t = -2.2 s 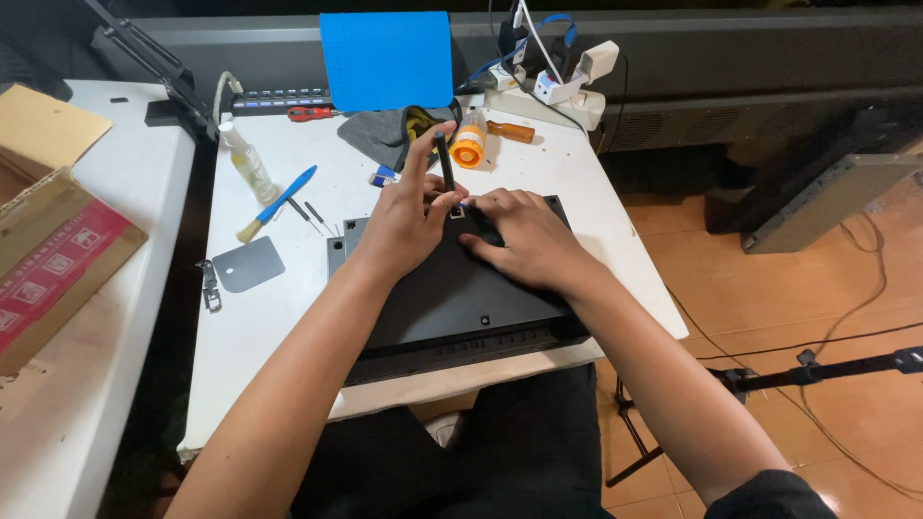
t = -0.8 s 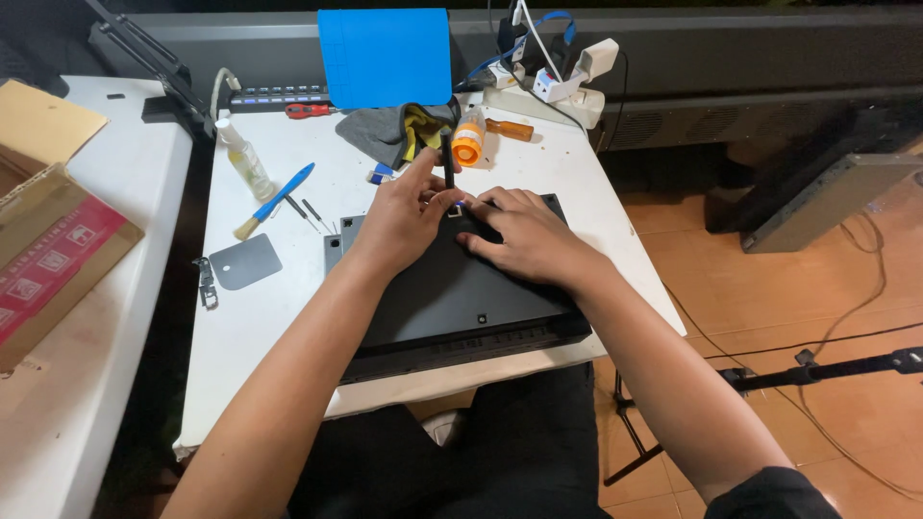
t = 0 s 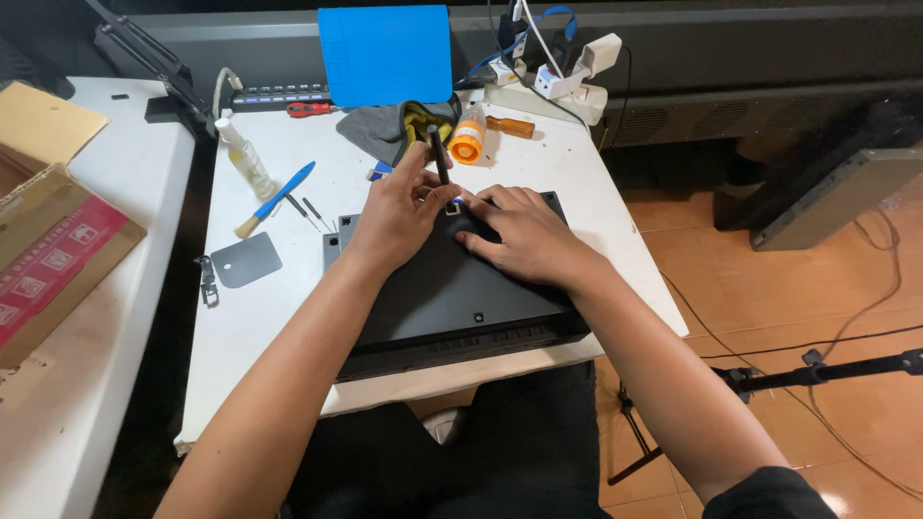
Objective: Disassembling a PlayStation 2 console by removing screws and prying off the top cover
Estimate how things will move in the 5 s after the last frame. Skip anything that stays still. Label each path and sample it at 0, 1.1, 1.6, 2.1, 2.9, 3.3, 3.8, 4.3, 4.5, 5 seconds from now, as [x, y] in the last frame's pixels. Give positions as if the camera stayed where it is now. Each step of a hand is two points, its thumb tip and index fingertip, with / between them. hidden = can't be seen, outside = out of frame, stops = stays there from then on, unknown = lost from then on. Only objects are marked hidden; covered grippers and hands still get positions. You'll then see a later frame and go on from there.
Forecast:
black PlayStation 2 console: [454, 284] [454, 284] [454, 284] [458, 287] [456, 281] [464, 266] [481, 290] [489, 285] [504, 277] [508, 277]
black precision screwdriver: [440, 160] [445, 164] [452, 162] [372, 145] [330, 206] [330, 212] [352, 282] [391, 342] [432, 377] [409, 277]
left hand: [450, 187]/[443, 165] [454, 191]/[457, 175] [464, 194]/[460, 176] [384, 178]/[391, 161] [363, 229]/[340, 229] [363, 239]/[343, 244] [399, 302]/[357, 313] [437, 355]/[403, 363] [471, 387]/[431, 407] [440, 277]/[425, 297]
right hand: [459, 235]/[459, 200] [463, 237]/[464, 206] [465, 229]/[471, 214] [528, 225]/[539, 182] [471, 333]/[470, 321] [515, 287]/[514, 288] [553, 299]/[555, 287] [569, 266]/[562, 250] [579, 249]/[567, 230] [461, 264]/[505, 188]

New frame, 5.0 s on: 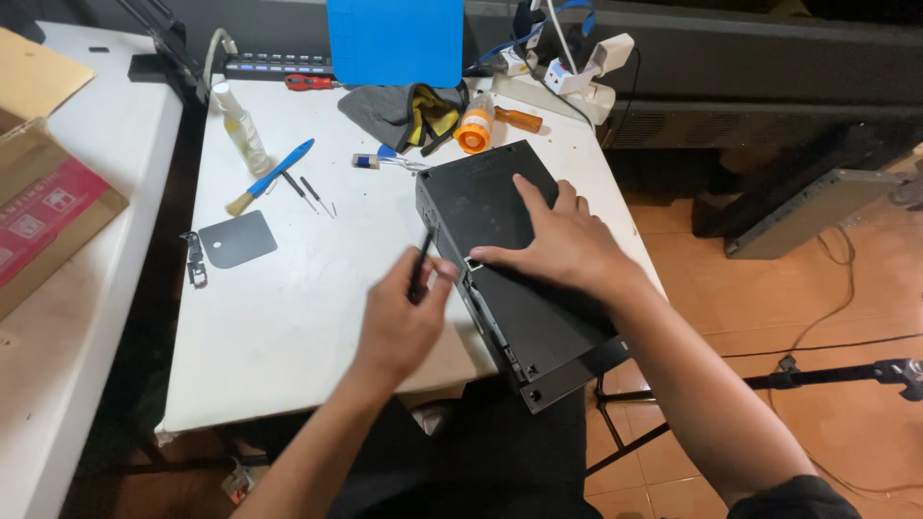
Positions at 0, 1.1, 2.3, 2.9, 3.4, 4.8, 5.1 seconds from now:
black PlayStation 2 console: [522, 271] [471, 256] [469, 246] [461, 237] stops
black precision screwdriver: [421, 265] [307, 282] [419, 197] [451, 221] [471, 242] [490, 245] [491, 241]
left hand: [453, 267]/[436, 287] [362, 283]/[334, 301] [431, 211]/[439, 184] [466, 253]/[463, 178] [479, 266]/[496, 208] [488, 277]/[476, 264] [483, 273]/[490, 271]
right hand: [475, 255]/[519, 180] [425, 237]/[404, 195] [473, 320]/[470, 255] [485, 296]/[482, 278] [487, 292]/[482, 275] [486, 237]/[483, 223] [483, 237]/[478, 217]

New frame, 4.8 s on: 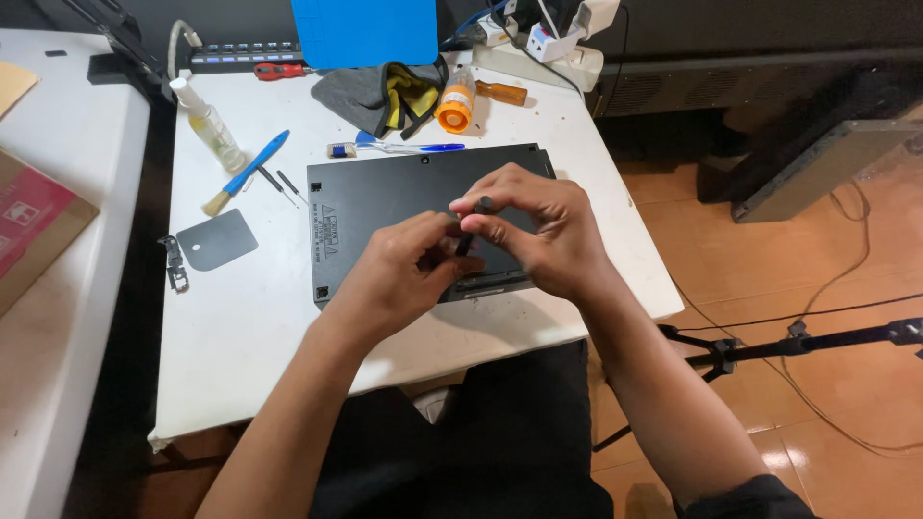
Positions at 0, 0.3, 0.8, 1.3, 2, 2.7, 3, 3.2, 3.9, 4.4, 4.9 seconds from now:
black precision screwdriver: [469, 231] [468, 227] [472, 229] [463, 223] [461, 224] [464, 232] [456, 233] [463, 238] [446, 228] [408, 194] [383, 165]
left hand: [471, 264]/[458, 251] [465, 261]/[472, 258] [486, 277]/[467, 264] [465, 267]/[446, 254] [457, 262]/[458, 261] [463, 263]/[444, 262] [468, 262]/[455, 264] [459, 261]/[442, 261] [471, 261]/[457, 237] [445, 231]/[434, 218] [419, 207]/[410, 189]
right hand: [460, 224]/[456, 208] [457, 224]/[450, 202] [460, 232]/[464, 207] [440, 243]/[442, 214] [443, 240]/[439, 208] [435, 260]/[440, 227] [444, 248]/[437, 213] [432, 268]/[434, 229] [439, 248]/[433, 206] [457, 267]/[456, 244] [449, 272]/[463, 269]

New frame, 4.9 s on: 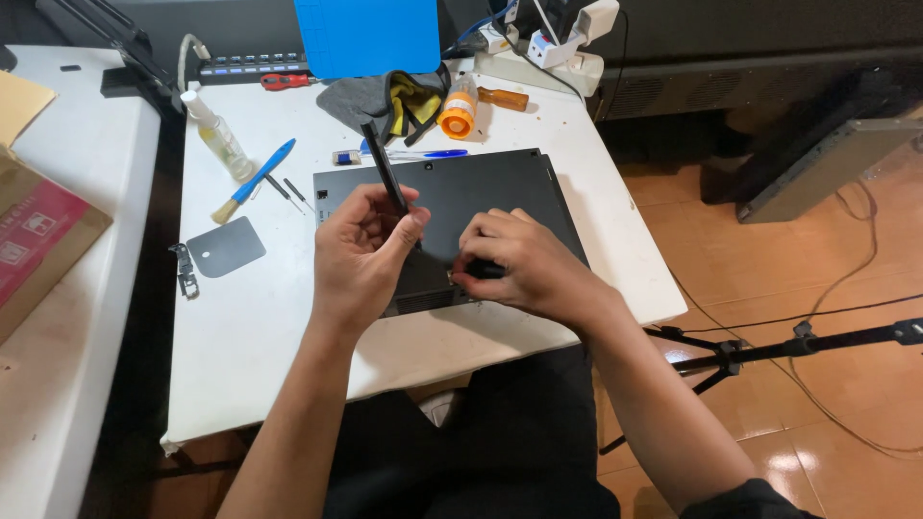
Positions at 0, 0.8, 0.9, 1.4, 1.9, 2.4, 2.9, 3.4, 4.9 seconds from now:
black precision screwdriver: [387, 174] [394, 171] [409, 184] [436, 234] [260, 215] [255, 194] [396, 90] [405, 102] [426, 116]
long dark screw: hidden [462, 267] [463, 259] [455, 209] [363, 227] [281, 243] stops
left hand: [422, 214]/[414, 197] [407, 213]/[419, 202] [410, 218]/[427, 208] [445, 236]/[452, 234] [260, 226]/[270, 244] [257, 211]/[273, 199] [419, 117]/[417, 105] [426, 131]/[426, 119] [436, 142]/[433, 116]
right hand: [452, 277]/[466, 274] [462, 260]/[467, 257] [467, 243]/[472, 242] [467, 194]/[470, 185] [428, 229]/[430, 181] [427, 217]/[436, 163] [431, 216]/[440, 162] [433, 218]/[441, 164] [415, 121]/[420, 96]

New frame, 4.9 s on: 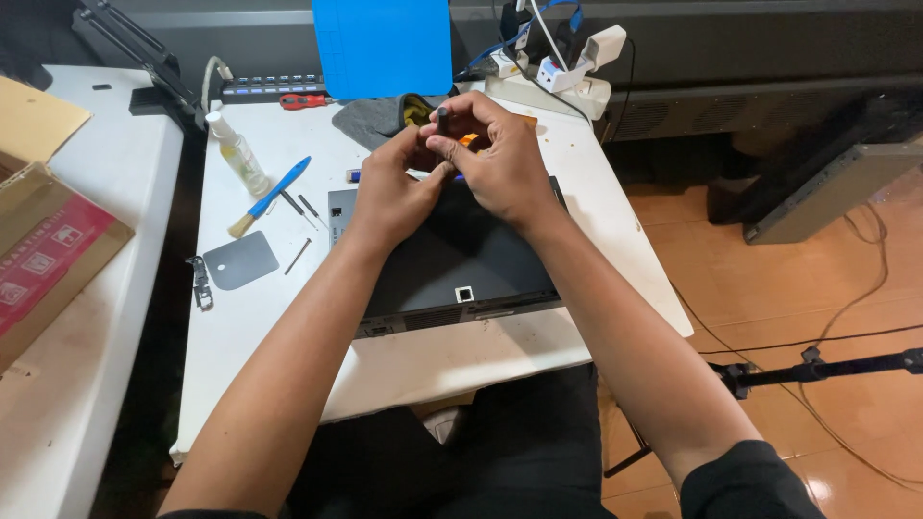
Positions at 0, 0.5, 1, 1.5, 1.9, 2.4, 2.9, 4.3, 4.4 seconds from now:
black precision screwdriver: [440, 137] [450, 134] [436, 136] [406, 128] [391, 128] [391, 127] [403, 126] [399, 119] [415, 123]
left hand: [449, 162]/[447, 136] [450, 168]/[452, 146] [448, 164]/[445, 148] [436, 156]/[422, 152] [426, 146]/[413, 144] [426, 144]/[414, 142] [433, 154]/[421, 150] [432, 147]/[419, 142] [442, 151]/[428, 146]
right hand: [430, 142]/[435, 119] [452, 133]/[437, 105] [446, 137]/[429, 101] [462, 187]/[453, 180] [450, 192]/[446, 181] [445, 185]/[441, 177] [450, 188]/[439, 170] [448, 189]/[444, 179] [450, 188]/[444, 179]

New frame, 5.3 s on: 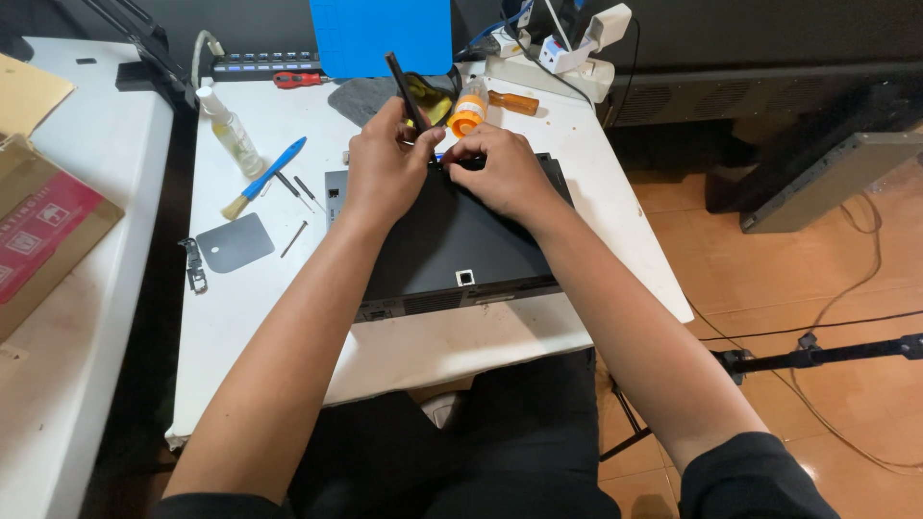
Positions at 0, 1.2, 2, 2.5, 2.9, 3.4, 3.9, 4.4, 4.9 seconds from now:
black precision screwdriver: [408, 98] [372, 88] [250, 188] [286, 214] [315, 207] [312, 207] [322, 211] [304, 169] [549, 93]
left hand: [438, 129]/[423, 126] [387, 114]/[399, 111] [272, 214]/[268, 207] [298, 220]/[302, 212] [332, 222]/[332, 207] [330, 221]/[335, 210] [330, 223]/[330, 206] [310, 189]/[305, 159] [562, 110]/[552, 99]
right hand: [451, 171]/[445, 161] [436, 159]/[441, 155] [475, 214]/[470, 185] [552, 176]/[560, 142] [561, 174]/[560, 151] [564, 176]/[558, 152] [545, 203]/[552, 153] [553, 196]/[553, 154] [576, 195]/[563, 157]

